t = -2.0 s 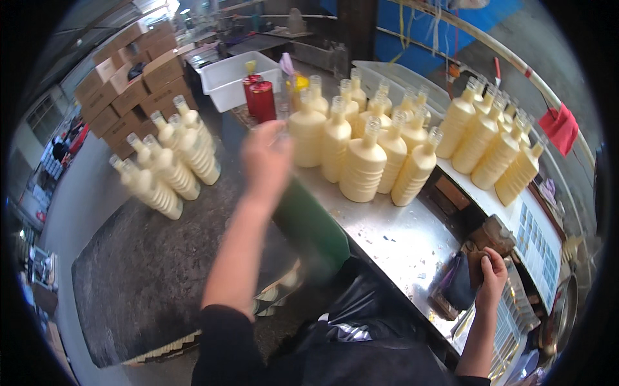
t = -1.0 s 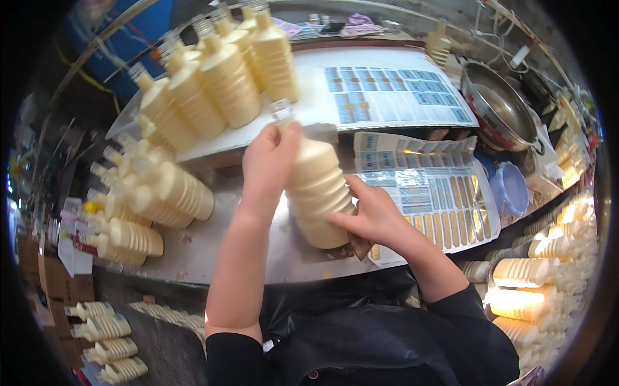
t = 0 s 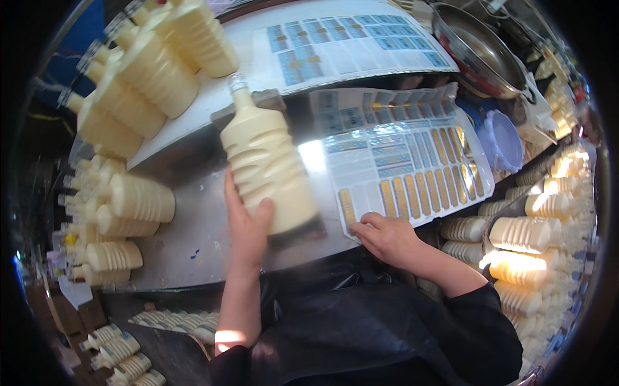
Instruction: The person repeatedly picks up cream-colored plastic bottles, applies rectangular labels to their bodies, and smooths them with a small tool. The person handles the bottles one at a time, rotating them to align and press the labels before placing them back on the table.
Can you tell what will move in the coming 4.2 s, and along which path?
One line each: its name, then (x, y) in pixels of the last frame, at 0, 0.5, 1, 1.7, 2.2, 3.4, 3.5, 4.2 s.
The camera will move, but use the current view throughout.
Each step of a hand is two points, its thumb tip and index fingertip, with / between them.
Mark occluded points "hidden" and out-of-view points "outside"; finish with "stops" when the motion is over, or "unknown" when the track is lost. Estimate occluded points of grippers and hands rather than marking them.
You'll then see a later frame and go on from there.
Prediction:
brown flat smoothing tool: hidden hidden hidden hidden hidden (380, 198) (378, 197) (388, 215)
long blue strip label: (347, 148) (347, 148) (347, 148) (347, 148) (347, 148) (347, 148) (347, 148) (342, 160)
left hand: (267, 200)/(230, 168) (283, 189)/(241, 165) (283, 200)/(242, 174) (286, 208)/(244, 167) (280, 210)/(245, 170) (267, 216)/(228, 180) (265, 217)/(223, 182) (355, 210)/(354, 198)
right hand: (363, 238)/(355, 228) (361, 209)/(354, 203) (364, 196)/(356, 187) (351, 216)/(347, 205) (365, 241)/(362, 233) (366, 163)/(364, 153) (365, 163)/(363, 154) (371, 180)/(358, 173)

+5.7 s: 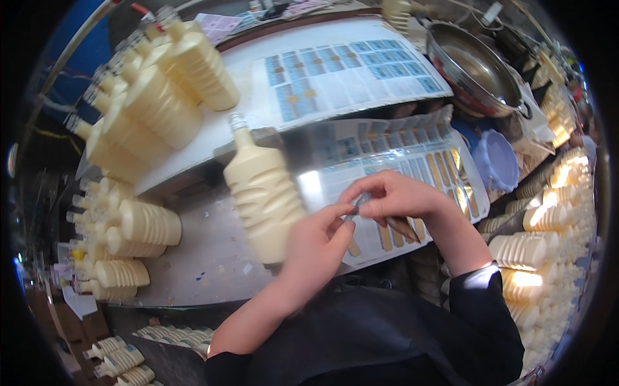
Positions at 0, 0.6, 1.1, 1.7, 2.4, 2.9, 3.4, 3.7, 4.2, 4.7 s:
brown flat smoothing tool: (402, 228) (304, 224) (305, 210) (302, 208) (305, 202) (307, 206) (315, 204) (314, 204) (313, 204) (321, 195)
long blue strip label: (356, 206) (252, 181) (256, 172) (257, 174) (263, 174) (261, 176) (262, 175) (260, 174) (260, 175) (265, 173)
left hand: (348, 227)/(350, 212) (251, 198)/(257, 186) (228, 167)/(233, 168) (241, 176)/(243, 168) (245, 179)/(242, 168) (238, 181)/(244, 169) (235, 186)/(241, 168) (246, 182)/(244, 167) (246, 182)/(246, 169) (238, 190)/(240, 169)
right hand: (359, 212)/(346, 210) (251, 194)/(247, 170) (278, 172)/(286, 169) (280, 168)/(286, 167) (286, 162)/(290, 162) (280, 164)/(284, 155) (283, 163)/(282, 151) (282, 166)/(284, 151) (280, 168)/(284, 153) (294, 154)/(287, 147)

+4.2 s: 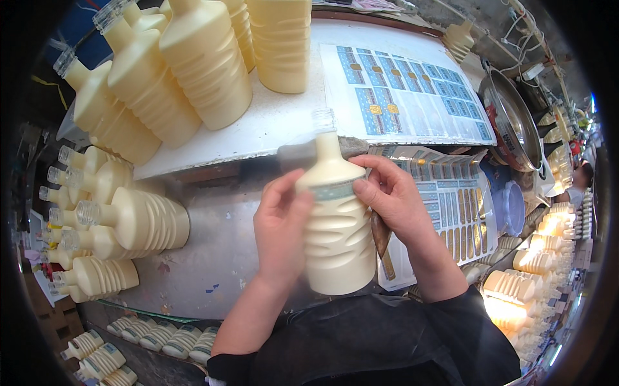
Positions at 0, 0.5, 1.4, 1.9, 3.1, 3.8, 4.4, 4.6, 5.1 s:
cream plastic bottle: (336, 222) (337, 221) (330, 221) (328, 223) (330, 221) (332, 221) (333, 222) (337, 223) (342, 241)
brown flat smoothing tool: (380, 233) (392, 224) (381, 230) (372, 236) (373, 238) (385, 164) (371, 144) (357, 156) (323, 147)
long blue strip label: (332, 191) (338, 190) (325, 190) (319, 191) (319, 191) (325, 188) stops
left hand: (306, 194)/(302, 175) (292, 201)/(293, 173) (284, 195)/(285, 172) (293, 196)/(282, 173) (275, 188)/(288, 170) (293, 186)/(290, 171) (302, 197)/(290, 176) (324, 214)/(294, 176) (346, 209)/(305, 175)
right hand: (352, 186)/(350, 166) (371, 174)/(356, 160) (362, 174)/(345, 161) (346, 185)/(340, 169) (353, 182)/(352, 175) (392, 147)/(378, 134) (379, 141)/(385, 115) (371, 155)/(372, 128) (332, 165)/(332, 130)

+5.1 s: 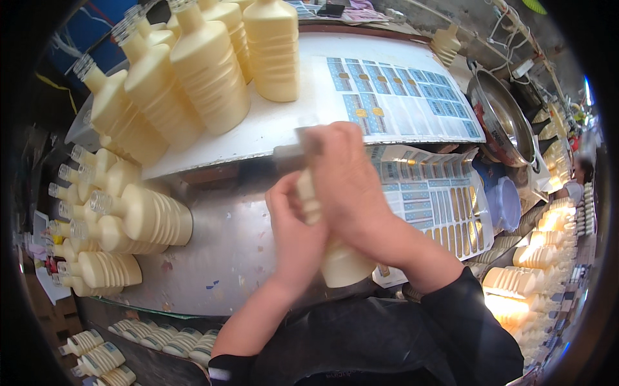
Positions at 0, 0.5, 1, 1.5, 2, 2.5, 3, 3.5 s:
cream plastic bottle: (334, 236) (335, 224) (328, 218) (329, 224) (326, 220) (319, 217) stops
brown flat smoothing tool: (309, 147) (333, 152) (355, 149) (321, 146) (321, 144) (366, 152) (425, 153) (431, 182)
long blue strip label: (319, 188) (322, 187) (322, 186) (309, 188) (309, 187) (310, 186) (308, 183) (315, 176)
small blue rectangular label: (441, 108) (441, 108) (441, 108) (441, 108) (441, 108) (441, 108) (434, 107) (422, 135)
left hand: (335, 205)/(297, 175) (334, 199)/(297, 176) (289, 185)/(289, 176) (320, 208)/(287, 182) (301, 183)/(290, 174) (271, 188)/(279, 177) (314, 247)/(284, 218) (341, 276)/(296, 236)
right hand: (319, 163)/(317, 131) (346, 156)/(340, 130) (363, 154)/(363, 131) (335, 158)/(332, 131) (330, 160)/(330, 129) (375, 157)/(379, 135) (434, 120)/(431, 112) (424, 149)/(427, 143)

